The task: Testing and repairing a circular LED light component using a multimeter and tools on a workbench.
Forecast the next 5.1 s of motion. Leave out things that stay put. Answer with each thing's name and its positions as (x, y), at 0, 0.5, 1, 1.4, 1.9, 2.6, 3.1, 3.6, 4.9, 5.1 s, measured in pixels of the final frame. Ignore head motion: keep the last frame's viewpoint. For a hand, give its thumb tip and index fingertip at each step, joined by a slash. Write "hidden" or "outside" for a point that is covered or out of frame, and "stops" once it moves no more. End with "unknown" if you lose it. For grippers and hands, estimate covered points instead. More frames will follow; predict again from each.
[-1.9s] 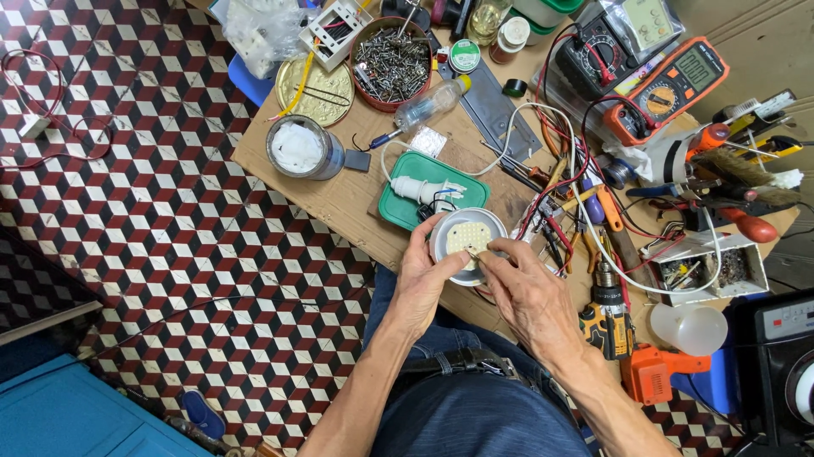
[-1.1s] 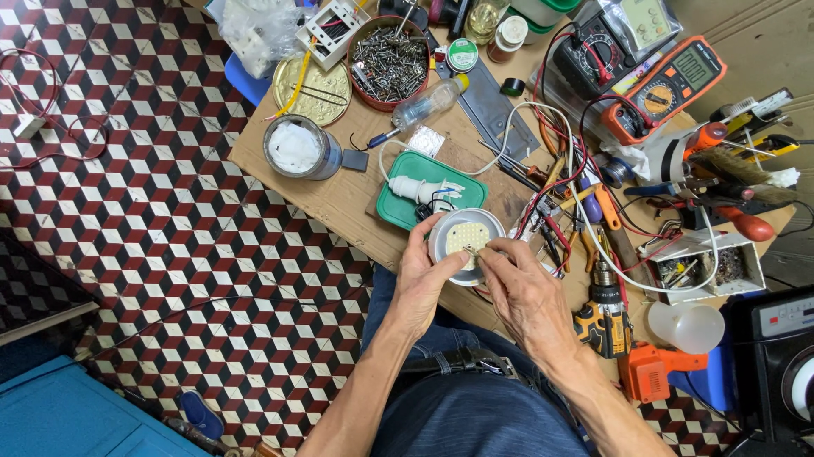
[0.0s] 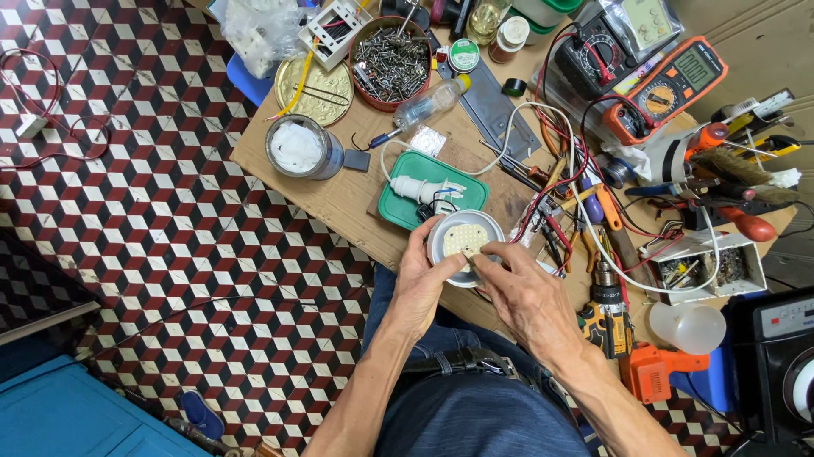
round LED lamp head: (466, 245) (466, 244) (467, 243) (468, 242) (475, 240) (499, 229) (455, 214) (438, 201) (430, 192) (431, 196)
white lamp socket: (417, 189) (417, 189) (417, 189) (417, 189) (417, 189) (423, 192) (381, 158) (380, 141) (389, 136) (379, 133)
left hand: (461, 258)/(442, 217) (461, 257)/(442, 216) (462, 255)/(445, 213) (462, 254)/(443, 214) (475, 249)/(451, 212) (404, 209)/(414, 174) (355, 170)/(362, 140) (351, 150)/(362, 113) (363, 137)/(372, 110) (359, 161)/(352, 129)
right hand: (481, 285)/(476, 259) (482, 277)/(479, 257) (483, 277)/(477, 255) (483, 276)/(481, 254) (479, 281)/(525, 221) (481, 266)/(538, 193) (446, 246)/(501, 185) (420, 234)/(471, 172) (415, 229)/(453, 168) (416, 231)/(457, 167)

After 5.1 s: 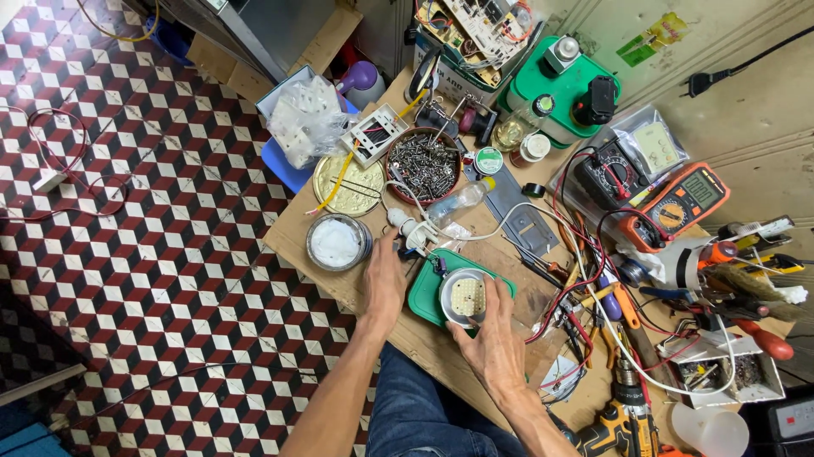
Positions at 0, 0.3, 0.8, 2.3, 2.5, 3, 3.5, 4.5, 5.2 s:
green utility knife: (534, 423) (534, 423) (534, 423) (537, 250) stops
left hand: (396, 256)/(393, 228) (403, 267)/(395, 243) (395, 288)/(385, 274) (404, 289)/(408, 289) (422, 270)/(427, 275) (428, 259)/(430, 269) (426, 262)/(426, 267) (428, 267)/(426, 269) (423, 272)/(423, 275)
right hand: (450, 329)/(491, 272) (450, 332)/(490, 271) (510, 343)/(556, 304) (533, 266)/(552, 242) (476, 299)/(493, 270) (463, 271)/(470, 260) (450, 264)/(455, 256) (449, 272)/(450, 265) (443, 278)/(449, 274)

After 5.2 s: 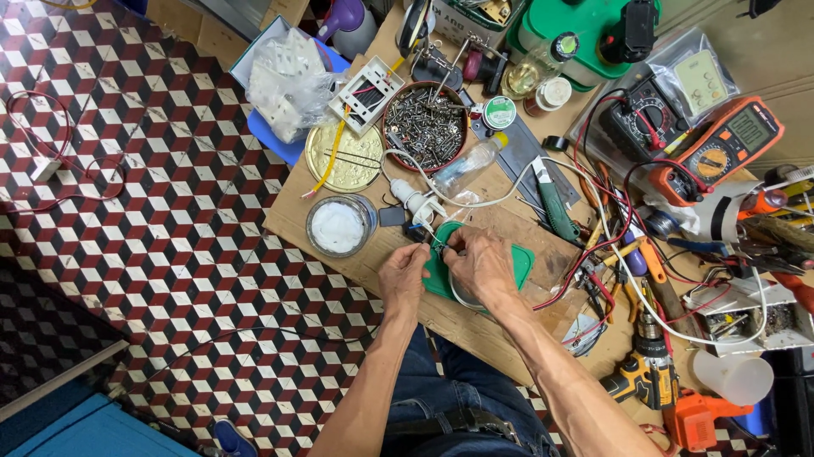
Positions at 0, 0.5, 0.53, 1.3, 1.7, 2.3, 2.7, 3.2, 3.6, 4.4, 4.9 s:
round LED lamp head: (471, 282) (498, 278) stops
white power cord with plug: (607, 236) (607, 236) (607, 236) (586, 236) (606, 257) (658, 320) (693, 337) (607, 328) (615, 338) (677, 282) (640, 236)
left hand: (425, 248)/(426, 249) (433, 257)/(434, 261) (431, 255)/(434, 261) (562, 341)/(559, 331) (517, 371)/(516, 353) (523, 339)/(515, 350) (552, 342)/(544, 349) (765, 350)/(739, 344) (666, 419)/(648, 389) (598, 347)/(600, 325) (537, 313)/(538, 302)
right hand: (446, 255)/(453, 248) (629, 341)/(619, 345) (648, 353)/(634, 355) (754, 285)/(776, 262) outside outside outside (727, 398)/(716, 383) outside outside outside

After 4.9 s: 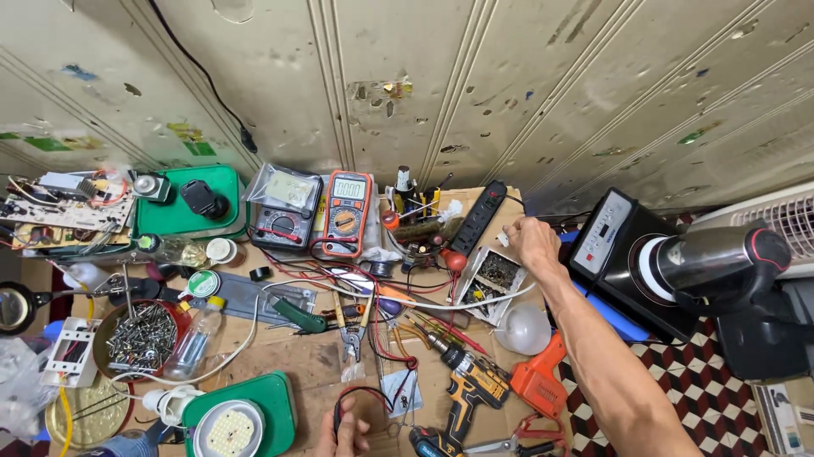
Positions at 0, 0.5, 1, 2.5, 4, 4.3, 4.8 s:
white power cord with plug: (375, 297) (365, 301) (359, 297) (359, 329) stops
red multimeter probe: hidden hidden hidden (342, 411) (292, 445) (280, 452) (300, 422)
black multimeter probe: hidden hidden hidden (321, 444) outside outside outside
left hand: (350, 418)/(352, 405) (373, 389)/(377, 376) (371, 392)/(376, 380) outside/(364, 441) outside outside outside
right hand: (504, 230)/(512, 231) (496, 221)/(502, 224) (495, 236)/(490, 226) (423, 355)/(418, 371) outside/(258, 456) outside outside/(268, 439)

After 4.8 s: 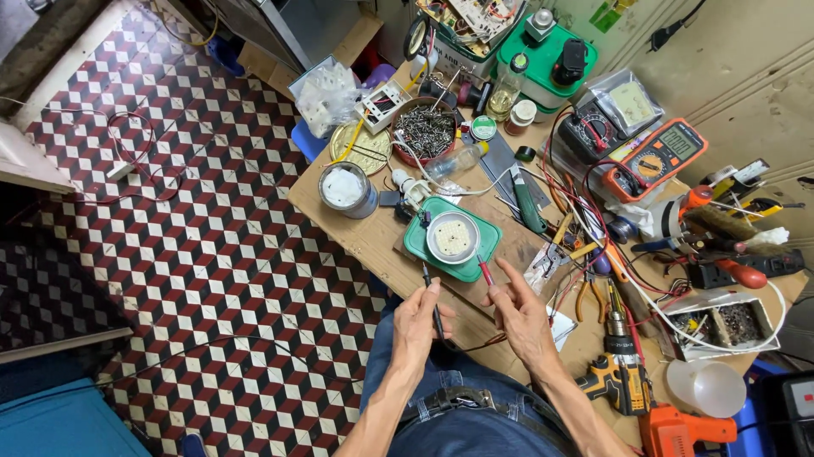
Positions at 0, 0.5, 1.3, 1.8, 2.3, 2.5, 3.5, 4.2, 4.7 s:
red multimeter probe: (487, 275) (473, 277) (471, 281) (473, 319) (420, 304) (409, 293) (422, 260) stops
black multimeter probe: (432, 302) (459, 299) (470, 282) (485, 276) (577, 266) (616, 269) (510, 230) (502, 229) (511, 226)
left hand: (435, 284)/(448, 301) (448, 280)/(464, 280) (443, 291)/(457, 283) (465, 310)/(472, 287) (432, 292)/(428, 272) (421, 285)/(412, 269) (434, 256)/(430, 250) (426, 246)/(427, 247) (427, 249)/(427, 241)
right hand: (494, 290)/(497, 261) (472, 307)/(468, 278) (483, 304)/(471, 288) (497, 302)/(478, 292) (585, 280)/(570, 256) (608, 270)/(615, 259) (496, 233)/(495, 228) (486, 228)/(485, 225) (498, 224)/(494, 222)

